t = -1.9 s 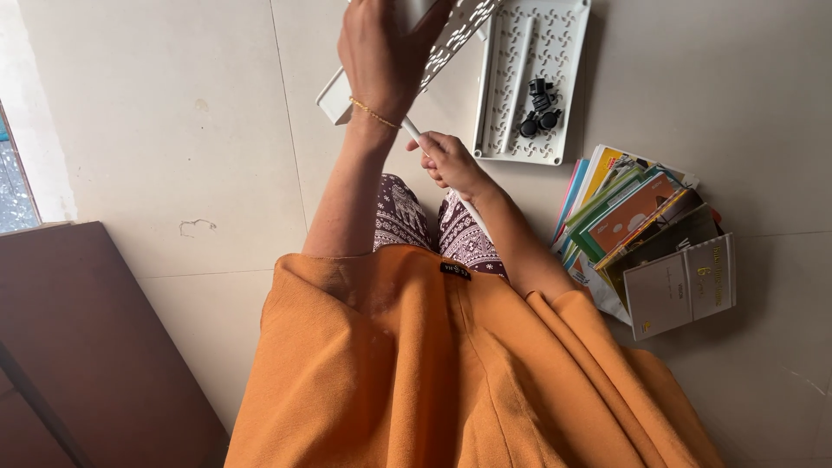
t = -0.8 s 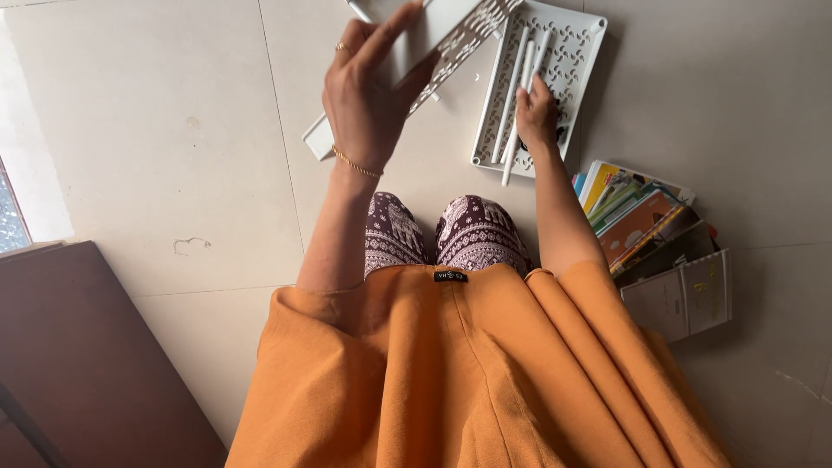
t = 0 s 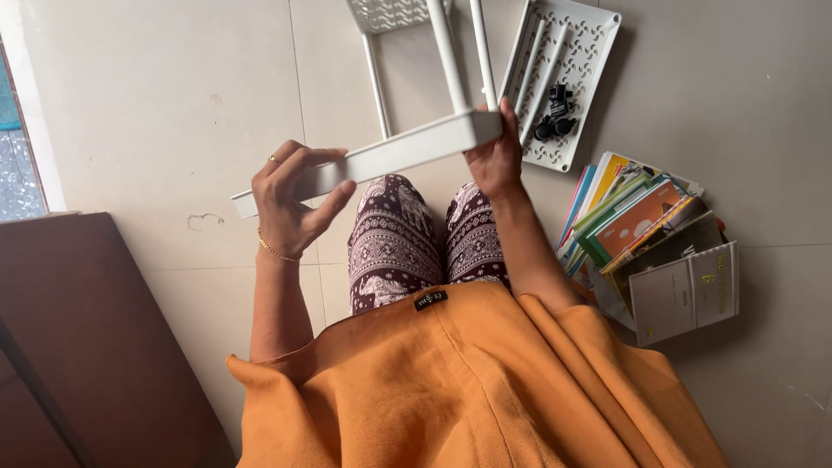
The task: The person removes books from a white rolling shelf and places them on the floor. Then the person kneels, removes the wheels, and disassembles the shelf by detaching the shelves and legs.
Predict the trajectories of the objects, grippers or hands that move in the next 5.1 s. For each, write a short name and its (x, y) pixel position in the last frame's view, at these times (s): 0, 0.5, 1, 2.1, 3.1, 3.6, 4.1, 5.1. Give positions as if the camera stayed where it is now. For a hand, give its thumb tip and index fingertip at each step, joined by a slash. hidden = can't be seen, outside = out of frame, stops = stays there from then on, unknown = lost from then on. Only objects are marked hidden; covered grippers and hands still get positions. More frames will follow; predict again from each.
white plastic shelf frame: (410, 20) (403, 45) (412, 57) (415, 60) (415, 62) (417, 61) (409, 59) (400, 60)
white perforated tray: (370, 162) (395, 178) (395, 195) (405, 197) (426, 202) (425, 211) (348, 196) (325, 193)
white perforated tray: (397, 13) (395, 41) (404, 52) (406, 56) (407, 57) (410, 56) (402, 55) (397, 57)
white plastic rod: (446, 52) (440, 65) (469, 95) (461, 74) (477, 80) (480, 76) (488, 175) (484, 243)
white plastic rod: (484, 55) (490, 73) (499, 83) (491, 95) (492, 115) (490, 119) (466, 95) (460, 100)
white plastic rod: (377, 85) (374, 100) (387, 117) (387, 109) (391, 116) (391, 117) (378, 112) (367, 124)
left hand: (356, 179)/(339, 151) (470, 129)/(462, 144) (468, 72)/(484, 93) (498, 95)/(484, 95) (497, 104)/(497, 106) (494, 116)/(495, 119) (453, 212)/(432, 177) (437, 222)/(427, 216)
right hand: (508, 106)/(483, 125) (531, 111)/(518, 103) (509, 134)/(486, 135) (501, 165)/(478, 187) (506, 152)/(493, 171) (504, 159)/(491, 180) (473, 141)/(459, 139) (475, 98)/(466, 121)

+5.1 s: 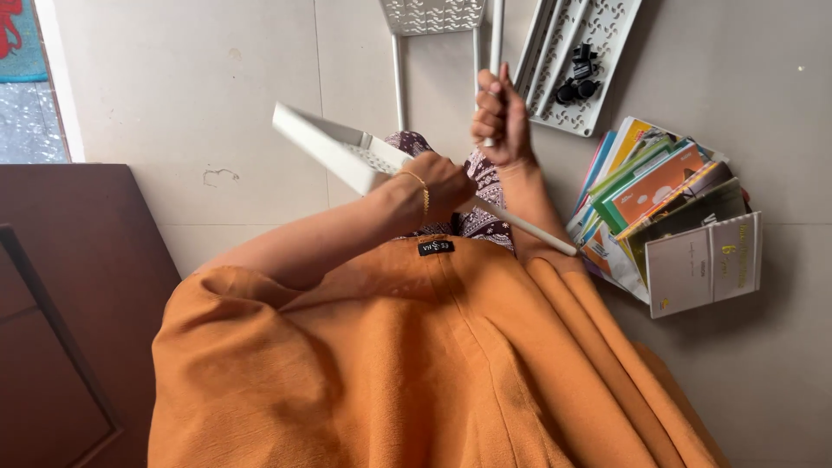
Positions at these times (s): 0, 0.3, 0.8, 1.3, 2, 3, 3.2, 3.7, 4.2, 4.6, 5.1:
white plastic shelf frame: (435, 20) (434, 19) outside outside outside outside outside outside outside outside outside
white perforated tray: (351, 153) (355, 153) (413, 122) (437, 93) (472, 82) (588, 51) (583, 49) (586, 31) stops
white perforated tray: (433, 16) (431, 15) outside outside outside outside outside outside outside outside outside
white plastic rod: (507, 217) (518, 139) (576, 112) (556, 97) hidden hidden hidden hidden hidden hidden hidden
white plastic rod: (495, 65) (499, 58) (499, 48) (499, 48) (499, 48) (499, 48) (499, 48) (499, 48) (488, 51) (486, 55) (508, 98)
white plastic rod: (398, 85) (396, 71) (404, 58) (404, 58) (404, 58) (404, 58) (404, 58) (404, 58) (392, 38) (382, 22) (404, 58)
white plastic rod: (476, 65) (475, 71) (493, 48) (493, 48) (493, 48) (493, 48) (493, 48) (493, 48) (468, 52) (460, 47) (482, 56)
left hand: (460, 193)/(450, 186) (451, 142)/(441, 132) (471, 142)/(458, 121) (462, 110)/(445, 86) (482, 222)/(513, 208) (508, 153)/(507, 100) (507, 154)/(505, 99) (489, 115)/(494, 91) outside outside unknown
right hand: (509, 65)/(498, 90) (505, 81)/(502, 53) (552, 115)/(521, 118) (555, 91)/(546, 87) (596, 102)/(544, 76) (609, 95)/(612, 99) (612, 89)/(622, 88) (540, 26)/(509, 33) (497, 0)/(467, 8) (501, 7)/(468, 8) (504, 63)/(496, 63)

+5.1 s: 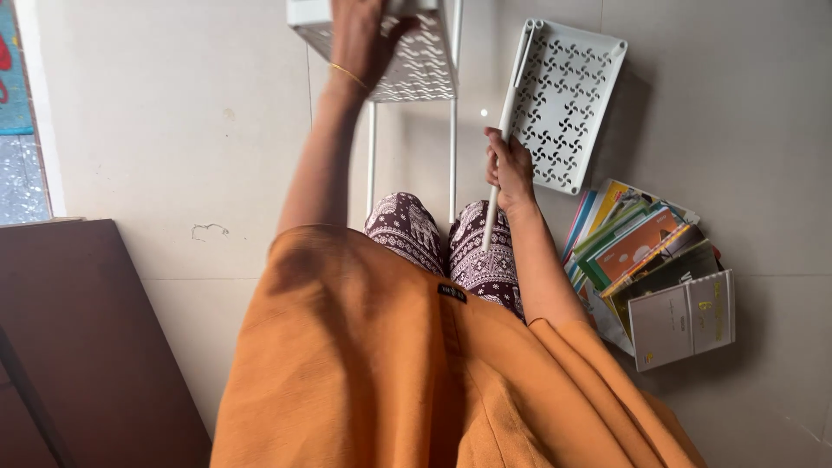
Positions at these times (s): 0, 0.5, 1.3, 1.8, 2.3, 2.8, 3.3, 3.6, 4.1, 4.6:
white plastic shelf frame: (406, 55) (396, 59) (381, 88) (383, 95) (382, 90) (370, 89) (381, 86) (386, 78) (375, 60) (384, 74)
white perforated tray: (405, 60) (396, 70) (400, 158) (393, 157) (393, 151) (378, 151) (390, 146) (392, 171) stops
white plastic rod: (498, 169) (511, 182) (525, 188) (515, 192) (522, 175) (513, 198) (531, 196) (563, 138) (530, 90) hidden
white plastic rod: (401, 152) (426, 194) (503, 232) (500, 225) (514, 218) (506, 230) (513, 222) (536, 150) (518, 90) hidden
white plastic rod: (480, 171) (513, 204) (521, 228) (514, 229) (521, 184) (520, 206) (533, 204) (567, 142) (533, 90) hidden
white plastic rod: hidden hidden (460, 72) (456, 71) (465, 69) (459, 67) (469, 63) (473, 84) (465, 69) (460, 81)
white plastic rod: hidden hidden (279, 89) (275, 92) (273, 93) (260, 95) (269, 93) (277, 90) stops
right hand: (493, 134)/(486, 131) (504, 131)/(493, 132) (507, 149)/(491, 148) (504, 154)/(493, 165) (499, 160)/(510, 162) (496, 171)/(484, 178) (520, 164)/(511, 171) (563, 100)/(561, 108) (541, 88)/(560, 73) (498, 73)/(479, 88)

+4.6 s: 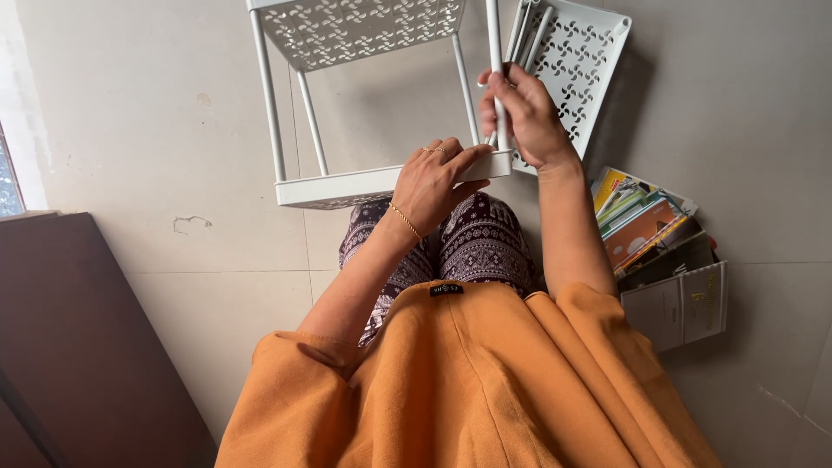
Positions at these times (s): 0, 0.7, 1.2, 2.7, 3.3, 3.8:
white plastic shelf frame: (383, 78) (397, 86) (390, 84) (394, 81) (432, 89) (355, 63)
white perforated tray: (393, 179) (402, 184) (374, 181) (392, 183) (462, 176) (496, 144)
white plastic rod: (498, 72) (557, 83) (537, 63) hidden hidden hidden
white plastic rod: (465, 88) (481, 118) (481, 118) (534, 111) (547, 100) (547, 100)
white plastic rod: (312, 124) (325, 109) (322, 108) (333, 119) (324, 120) (318, 120)
white plastic rod: (268, 94) (283, 104) (261, 111) (274, 100) (325, 135) (292, 162)
left hand: (481, 183)/(485, 145) (491, 211)/(504, 172) (466, 211)/(472, 173) (487, 199)/(492, 152) (435, 121)/(391, 85) (341, 123)/(354, 141)
right hand: (503, 73)/(483, 88) (551, 98)/(541, 93) (490, 115)/(492, 116) (538, 111)/(525, 105) (590, 133)/(584, 167) (625, 70)/(605, 76)

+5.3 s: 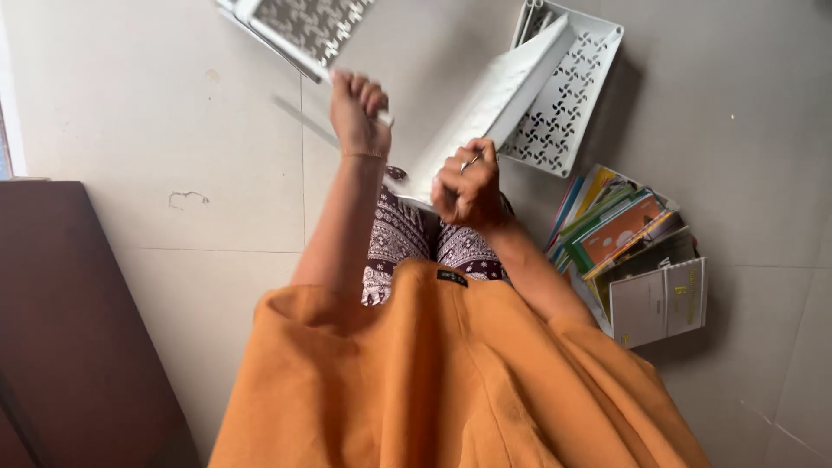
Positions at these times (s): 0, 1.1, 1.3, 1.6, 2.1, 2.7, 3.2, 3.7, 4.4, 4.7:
white plastic shelf frame: (302, 32) (312, 58) (328, 34) stops
white perforated tray: (487, 114) (590, 115) (554, 118) (486, 107) (486, 60) (531, 105) (506, 70) (468, 73) (477, 75) (563, 79)
white plastic rod: (325, 134) (448, 71) (437, 59) (428, 45) (587, 131) (581, 175) (604, 144) (669, 123) hidden hidden
white plastic rod: (351, 94) (368, 127) (375, 107) stops
left hand: (336, 63)/(349, 83) (415, 140)/(404, 136) (435, 126)/(435, 140) (450, 117)/(447, 114) (443, 80)/(414, 41) (463, 124)/(450, 80) (456, 129)/(438, 77) (397, 91)/(372, 51) (407, 118)/(386, 115) (432, 108)/(398, 81)
right hand: (441, 171)/(452, 184) (524, 148)/(536, 172) (517, 163)/(525, 185) (498, 175)/(503, 189) (523, 103)/(512, 91) (515, 107)/(520, 138) (568, 84)/(544, 130) (590, 81)/(569, 118) (524, 113)/(525, 101) (579, 110)/(576, 111)

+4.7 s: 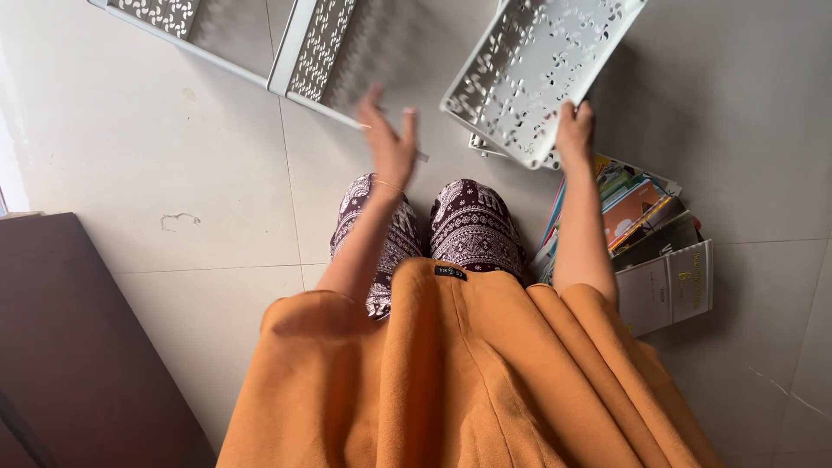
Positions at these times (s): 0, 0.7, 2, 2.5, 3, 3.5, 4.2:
white plastic shelf frame: (266, 45) (267, 47) (302, 113) (311, 83) (330, 94) (326, 108) (328, 116)
white plastic rod: (354, 125) (392, 134) (456, 182) (535, 115) hidden hidden hidden
left hand: (412, 112)/(376, 87) (318, 98)/(296, 76) (377, 111)/(371, 113) (382, 100)/(377, 99) (416, 132)/(424, 112) (423, 152)/(432, 113) (436, 133)/(433, 143)
right hand: (566, 101)/(564, 102) (586, 96)/(598, 94) (449, 171)/(452, 159) (535, 112)/(533, 96) (440, 118)/(448, 89) (424, 165)/(433, 106) (451, 154)/(456, 107)

